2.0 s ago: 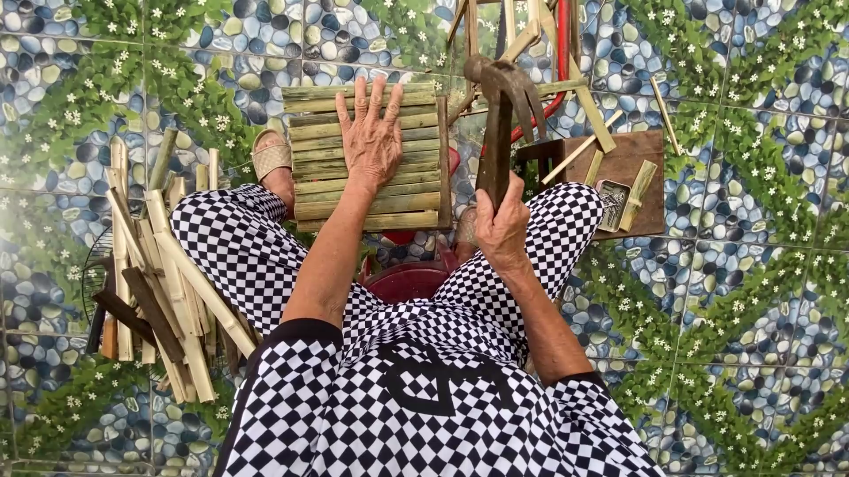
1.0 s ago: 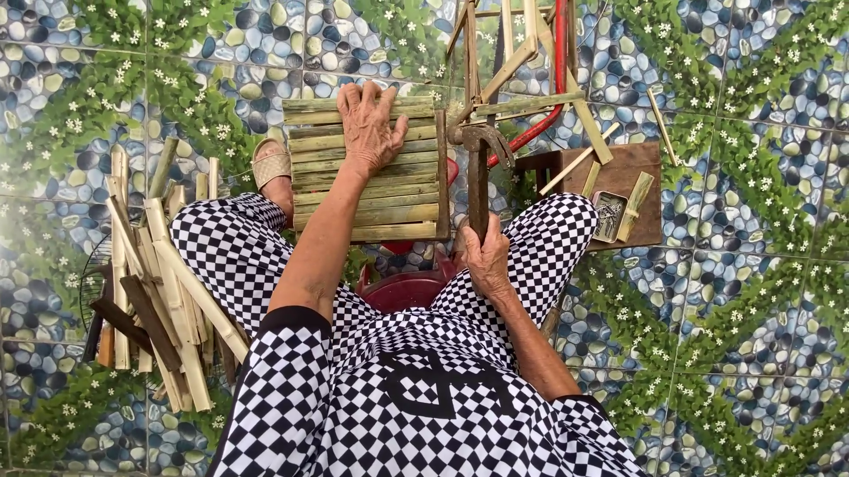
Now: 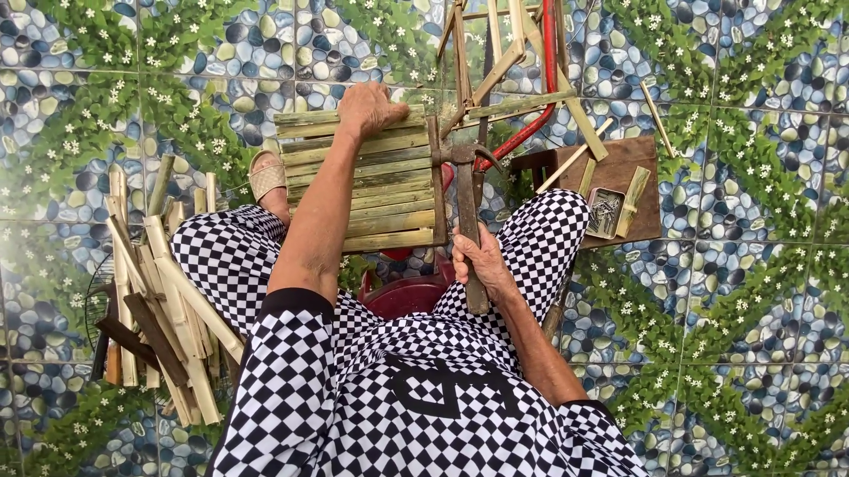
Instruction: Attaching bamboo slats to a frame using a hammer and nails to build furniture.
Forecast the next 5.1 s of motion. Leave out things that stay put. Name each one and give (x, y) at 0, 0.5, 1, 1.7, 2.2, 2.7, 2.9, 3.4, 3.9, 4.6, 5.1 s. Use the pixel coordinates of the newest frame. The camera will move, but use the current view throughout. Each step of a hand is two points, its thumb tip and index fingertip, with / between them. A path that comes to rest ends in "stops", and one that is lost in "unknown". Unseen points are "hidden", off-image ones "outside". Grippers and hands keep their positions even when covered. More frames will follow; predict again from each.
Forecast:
claw hammer with wooden handle: (468, 215) (467, 215) (498, 211) (540, 211) (490, 138) (424, 106) (414, 93) (374, 95) (415, 100) (500, 160) (526, 206)
left hand: (399, 110)/(382, 107) (403, 104)/(383, 112) (399, 110)/(386, 107) (537, 218)/(532, 185) (432, 149)/(430, 130) (382, 127)/(366, 97) (379, 127)/(365, 99) (373, 125)/(369, 101) (377, 131)/(370, 103) (422, 156)/(396, 112) (415, 142)/(404, 110)
right hand: (457, 236)/(454, 230) (457, 238)/(454, 231) (490, 243)/(491, 227) (626, 232)/(560, 195) (463, 114)/(461, 117) (357, 73)/(385, 78) (344, 59)/(357, 56) (320, 98)/(334, 90) (360, 80)/(374, 86) (462, 126)/(469, 140) (509, 162)/(510, 173)

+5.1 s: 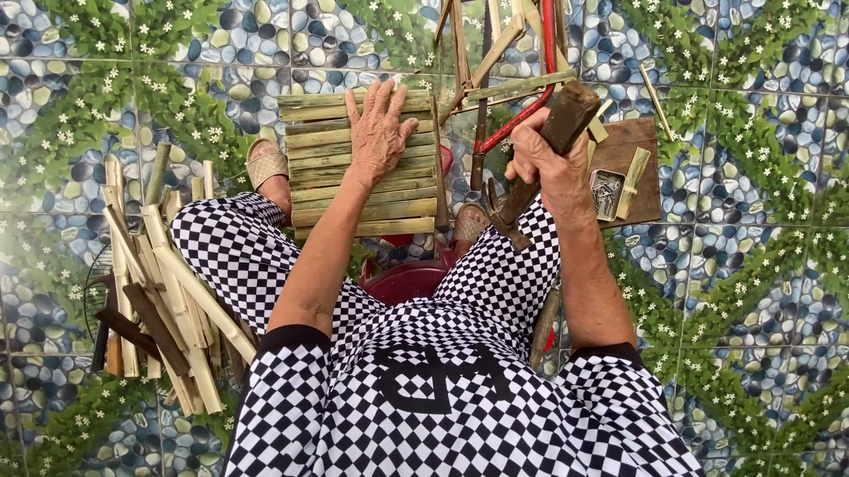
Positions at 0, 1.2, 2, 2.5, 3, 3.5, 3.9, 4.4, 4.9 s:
claw hammer with wooden handle: (533, 175) (465, 210) (455, 205) (448, 199) (451, 203) (449, 201) (449, 199) (447, 198) (464, 194)
left hand: (416, 120)/(405, 87) (319, 204)/(284, 191) (303, 180)/(296, 187) (293, 181)/(291, 188) (301, 197)/(273, 185) (409, 186)/(402, 179) (411, 178)/(403, 181) (410, 181)/(403, 181) (393, 158)/(391, 129)
right hand: (516, 129)/(516, 141) (435, 175)/(438, 172) (428, 176)/(434, 180) (422, 169)/(425, 172) (424, 170)/(429, 168) (422, 171)/(427, 168) (423, 172)/(429, 167) (428, 175)/(427, 164) (443, 164)/(441, 155)

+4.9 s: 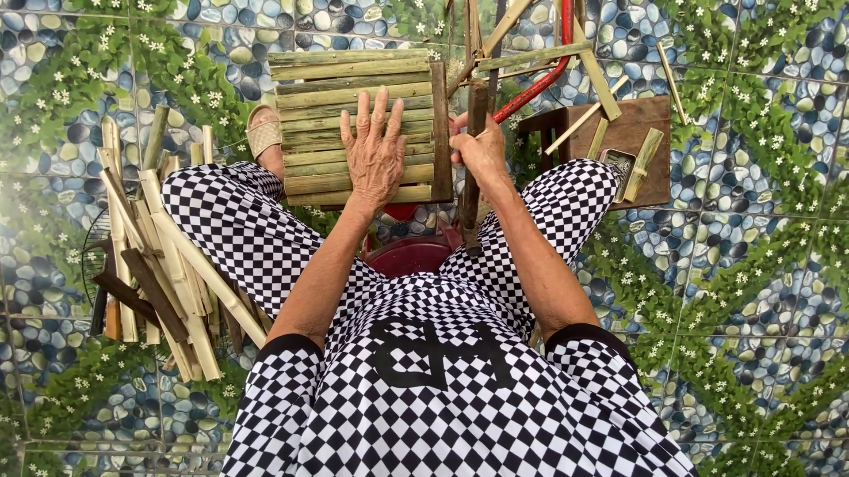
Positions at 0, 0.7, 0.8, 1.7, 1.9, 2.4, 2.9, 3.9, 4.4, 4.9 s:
claw hammer with wooden handle: (472, 170) (532, 213) (532, 221) (477, 163) (426, 147) (386, 154) (384, 166) (373, 115) (415, 100) (461, 144)
left hand: (400, 130)/(400, 97) (409, 135)/(412, 103) (410, 136)/(411, 101) (412, 138)/(407, 96) (422, 139)/(408, 94) (403, 119)/(400, 89) (409, 125)/(407, 94) (400, 139)/(394, 94) stops
right hand: (452, 138)/(450, 129) (502, 189)/(497, 177) (505, 195)/(501, 185) (444, 173)/(442, 159) (401, 171)/(415, 162) (374, 173)/(392, 167) (375, 186)/(383, 181) (351, 133)/(361, 128) (373, 106)/(403, 112) (434, 149)/(443, 152)

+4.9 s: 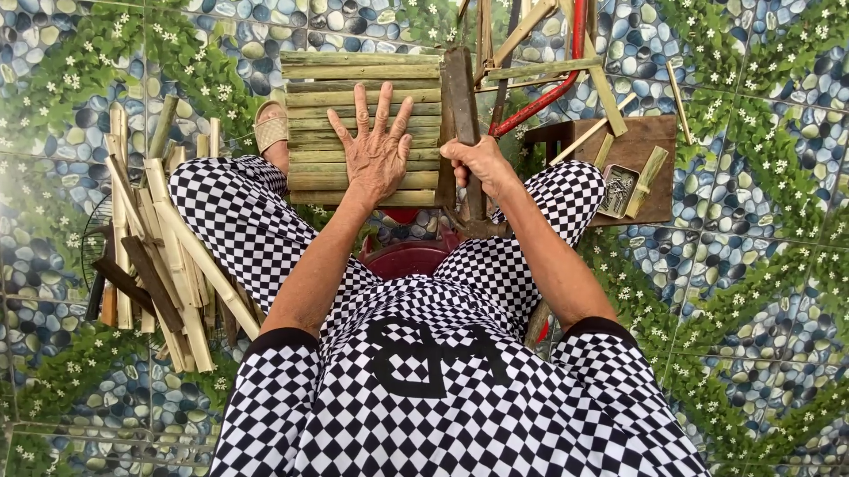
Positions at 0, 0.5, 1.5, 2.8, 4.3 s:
claw hammer with wooden handle: (468, 146) (469, 161) (465, 163) (462, 163) (438, 120)
left hand: (410, 134)/(412, 95) (400, 140)/(394, 105) (419, 171)/(416, 160) (421, 160)/(417, 158) (413, 156)/(413, 146)
right hand: (441, 150)/(449, 154) (441, 159)/(448, 161) (436, 156)/(445, 160) (436, 159)/(443, 160) (408, 124)/(414, 123)

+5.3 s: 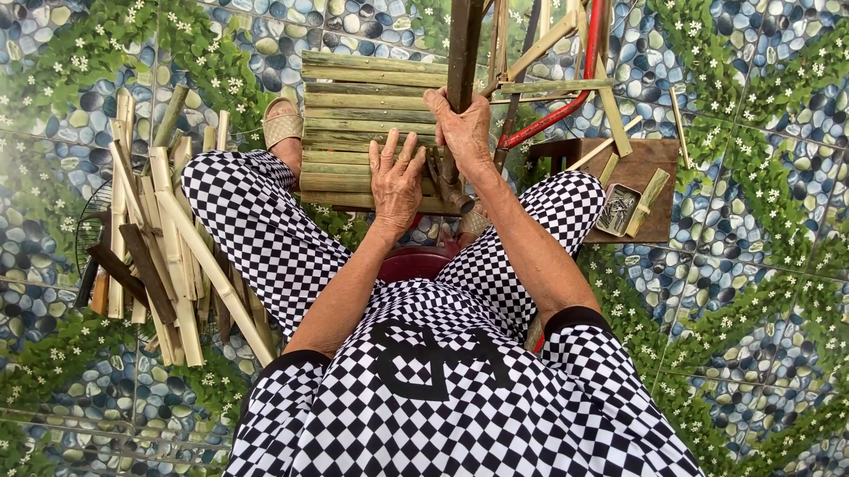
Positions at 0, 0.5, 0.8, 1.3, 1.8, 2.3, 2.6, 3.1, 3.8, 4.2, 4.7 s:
claw hammer with wooden handle: (458, 106) (456, 101) (458, 98) (456, 113) (491, 151) (477, 172) (493, 170) (474, 171) (476, 175) (475, 178) (474, 183)
left hand: (415, 163)/(425, 151) (420, 175)/(423, 148) (412, 164)/(420, 153) (412, 163)/(419, 160) (422, 163)/(421, 156) (416, 179)/(417, 164) (399, 226)/(398, 220) (396, 209)/(396, 211) (378, 212)/(367, 208) stops
right hand: (427, 91)/(434, 107) (431, 72)/(431, 77) (434, 68)/(438, 80) (427, 86)/(440, 108) (462, 140)/(468, 145) (450, 162)/(458, 159) (465, 158)/(472, 156) (448, 163)/(454, 160) (446, 165)/(453, 167) (449, 168)/(453, 168) (449, 175)/(452, 169)

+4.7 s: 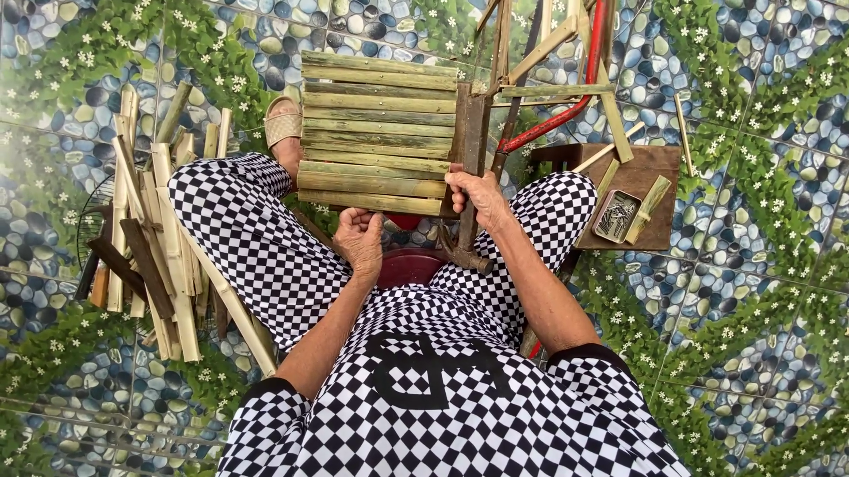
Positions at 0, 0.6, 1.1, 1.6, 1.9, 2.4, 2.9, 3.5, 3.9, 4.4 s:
claw hammer with wooden handle: (471, 186) (471, 186) (472, 188) (471, 190) (481, 189) (485, 186) (489, 178) (485, 184) (469, 185) (484, 181)
bamboo slat panel: (377, 134) (377, 134) (376, 132) (372, 132) (369, 133) (368, 133) (359, 135) (345, 152) stops
left hand: (378, 215)/(365, 211) (371, 214)/(364, 208) (384, 215)/(365, 210) (377, 215)/(361, 213) (371, 214)/(351, 210) (362, 207)/(360, 205) (349, 198)/(342, 192) (332, 203)/(324, 198) stops
right hand: (446, 177)/(450, 170) (446, 179)/(451, 172) (447, 181)/(448, 173) (445, 182)/(445, 175) (459, 179)/(455, 169) (461, 175)/(458, 163) (466, 169)/(462, 156) (456, 177)/(452, 163) (433, 188)/(437, 167) (450, 173)/(452, 159)

